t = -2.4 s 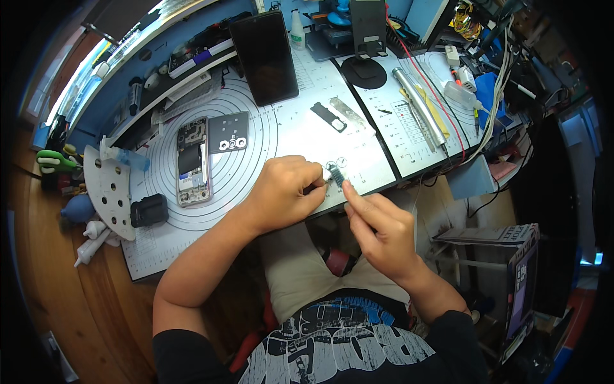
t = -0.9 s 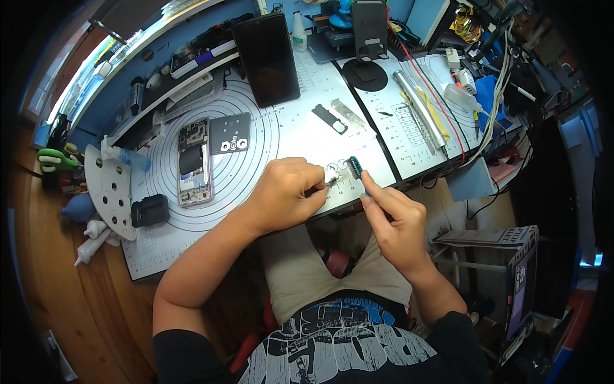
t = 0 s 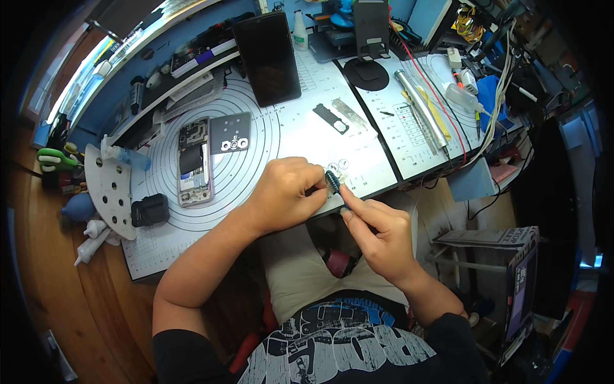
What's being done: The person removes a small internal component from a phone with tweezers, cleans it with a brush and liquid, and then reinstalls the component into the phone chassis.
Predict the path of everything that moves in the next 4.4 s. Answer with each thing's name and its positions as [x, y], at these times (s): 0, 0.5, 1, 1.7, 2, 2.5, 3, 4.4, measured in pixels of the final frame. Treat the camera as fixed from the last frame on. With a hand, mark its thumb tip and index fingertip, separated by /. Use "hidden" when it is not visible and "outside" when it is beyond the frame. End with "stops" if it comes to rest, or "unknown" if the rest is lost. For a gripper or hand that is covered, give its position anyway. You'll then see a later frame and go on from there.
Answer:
small teal circuit board: [327, 183] [329, 184] [330, 185] [336, 173] [331, 168] [308, 146] [318, 153] [316, 151]
blue cleaning brush: [339, 190] [340, 185] [342, 187] [367, 145] [360, 138] [445, 39] outside outside
long white desk lamp: hidden hidden hidden outside outside [342, 35] [434, 172] [432, 186]
left hand: [320, 189]/[315, 190] [320, 189]/[316, 189] [322, 189]/[315, 190] [324, 180]/[320, 171] [319, 174]/[314, 164] [297, 157]/[288, 145] [308, 166]/[298, 152] [306, 162]/[294, 154]
right hand: [349, 212]/[344, 185] [354, 212]/[346, 183] [357, 210]/[348, 181] [343, 179]/[346, 163] [342, 173]/[344, 155] unknown

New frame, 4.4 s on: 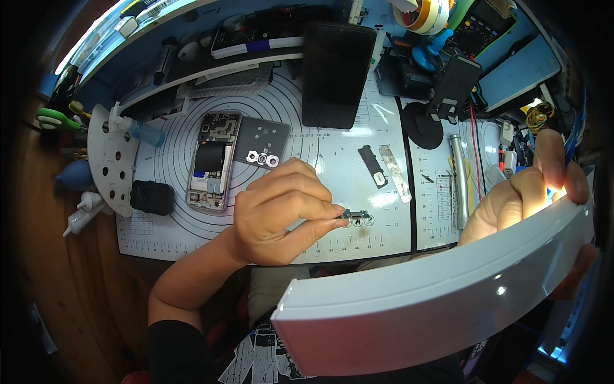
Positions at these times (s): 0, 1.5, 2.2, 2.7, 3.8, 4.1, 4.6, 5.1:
small teal circuit board: [356, 216] [354, 214] [353, 217] [354, 224] [353, 229] [351, 232] [354, 235] [350, 205]
blue cleaning brush: [572, 146] [572, 143] [570, 142] [572, 143] [572, 146] [570, 143] [572, 145] [526, 190]
long white desk lamp: [446, 302] [447, 300] [447, 300] [448, 303] [451, 299] [450, 297] [453, 296] [451, 120]
left hand: [341, 221]/[334, 214] [341, 218]/[333, 218] [339, 219]/[333, 220] [340, 224]/[331, 228] [334, 235]/[337, 235] [332, 239]/[338, 239] [337, 242]/[343, 240] [326, 203]/[334, 205]
right hand: [573, 262]/[568, 183] [572, 262]/[570, 188] [566, 250]/[564, 180] [565, 255]/[568, 187] [573, 252]/[568, 197] [575, 260]/[567, 196] [574, 254]/[565, 180] [585, 184]/[545, 113]

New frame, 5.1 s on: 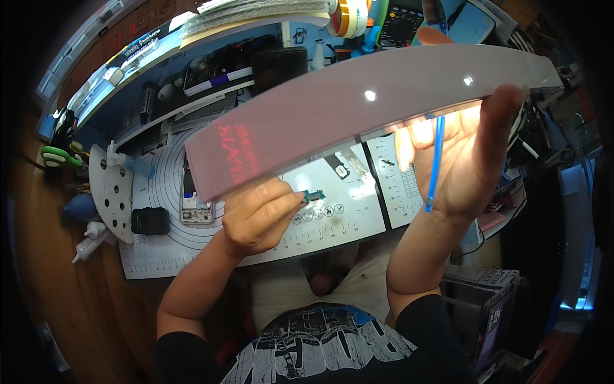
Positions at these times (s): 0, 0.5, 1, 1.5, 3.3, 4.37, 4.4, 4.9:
small teal circuit board: [314, 196] [303, 161] [315, 215] [320, 217] [315, 216] stops
blue cleaning brush: [440, 130] [450, 169] [443, 172] [443, 172] [443, 172] [352, 219] [349, 221] [330, 215]
long white desk lamp: [369, 101] [405, 52] stops
clear plastic squeeze bottle: hidden [466, 154] [464, 128] [402, 171] hidden [471, 153] stops
left hand: [294, 199]/[297, 197] [292, 168]/[292, 164] [304, 220]/[304, 214] [310, 221]/[310, 215] [302, 220]/[302, 215] [306, 223]/[303, 226] stops
right hand: [511, 102]/[448, 61] [447, 165]/[450, 152] [467, 133]/[469, 118] [403, 170]/[415, 143] [453, 121]/[450, 121] [354, 239]/[353, 212] [351, 241]/[350, 213] [335, 253]/[325, 231]

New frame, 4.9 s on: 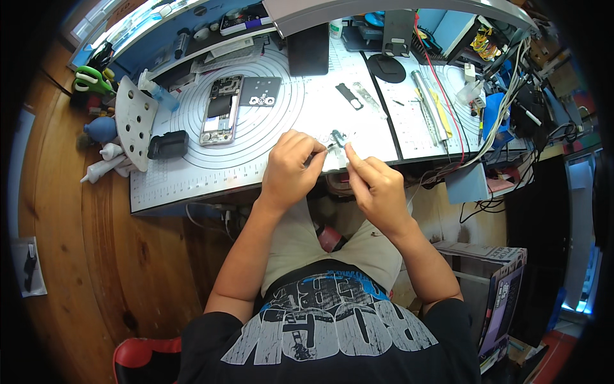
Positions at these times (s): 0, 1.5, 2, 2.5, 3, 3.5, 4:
blue cleaning brush: [344, 146] [341, 156] [335, 156] [338, 153] [346, 149] [364, 151] [360, 142]
right hand: [348, 180]/[339, 153] [347, 172]/[343, 150] [345, 171]/[342, 149] [352, 176]/[344, 150] [351, 180]/[343, 153] [372, 161]/[363, 139] [356, 146]/[365, 145]

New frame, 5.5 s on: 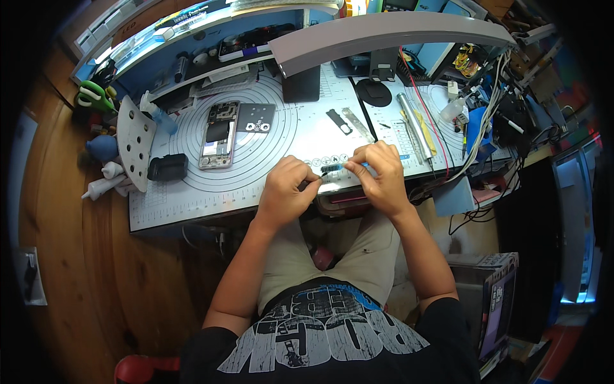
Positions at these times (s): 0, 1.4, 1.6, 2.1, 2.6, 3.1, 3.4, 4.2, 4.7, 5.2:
small teal circuit board: [324, 175] [319, 181] [320, 180] [319, 179] [322, 176] [321, 180] [314, 164] [319, 170] [319, 179] [327, 171]
blue cleaning brush: [345, 165] [334, 177] [335, 177] [333, 181] [340, 175] [334, 183] [349, 167] [361, 165] [332, 186] [347, 166]
right hand: [350, 161]/[357, 163] [342, 181]/[342, 184] [342, 181]/[342, 184] [342, 184]/[343, 185] [346, 185]/[345, 182] [350, 180]/[349, 179] [349, 180]/[348, 179] [370, 167]/[371, 167] [350, 182]/[350, 179] [350, 176]/[352, 175]

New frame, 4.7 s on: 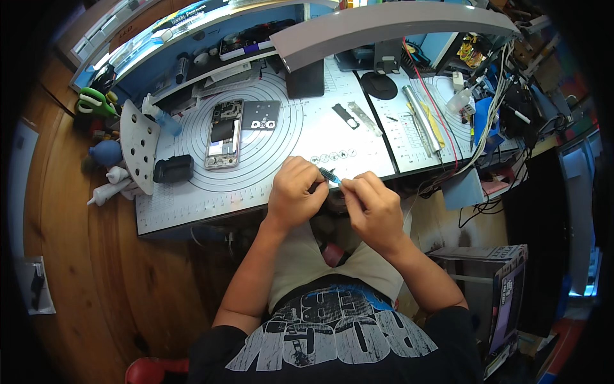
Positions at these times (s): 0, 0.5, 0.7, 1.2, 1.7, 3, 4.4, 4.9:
small teal circuit board: [325, 176] [334, 168] [328, 163] [328, 163] [329, 164] [332, 173] stops
blue cleaning brush: [339, 182] [354, 162] [342, 167] [349, 158] [336, 163] [413, 135] stops
left hand: [320, 178]/[316, 183] [326, 175]/[323, 171] [325, 168]/[322, 161] [326, 169]/[322, 164] [327, 171]/[321, 166] [323, 177]/[322, 171] [325, 186]/[321, 178] [312, 181]/[314, 172]
right hand: [357, 177]/[357, 175] [357, 172]/[359, 170] [354, 170]/[355, 170] [354, 165]/[355, 167] [349, 164]/[350, 167] [337, 181]/[340, 169] [340, 185]/[344, 172] [337, 187]/[340, 165]

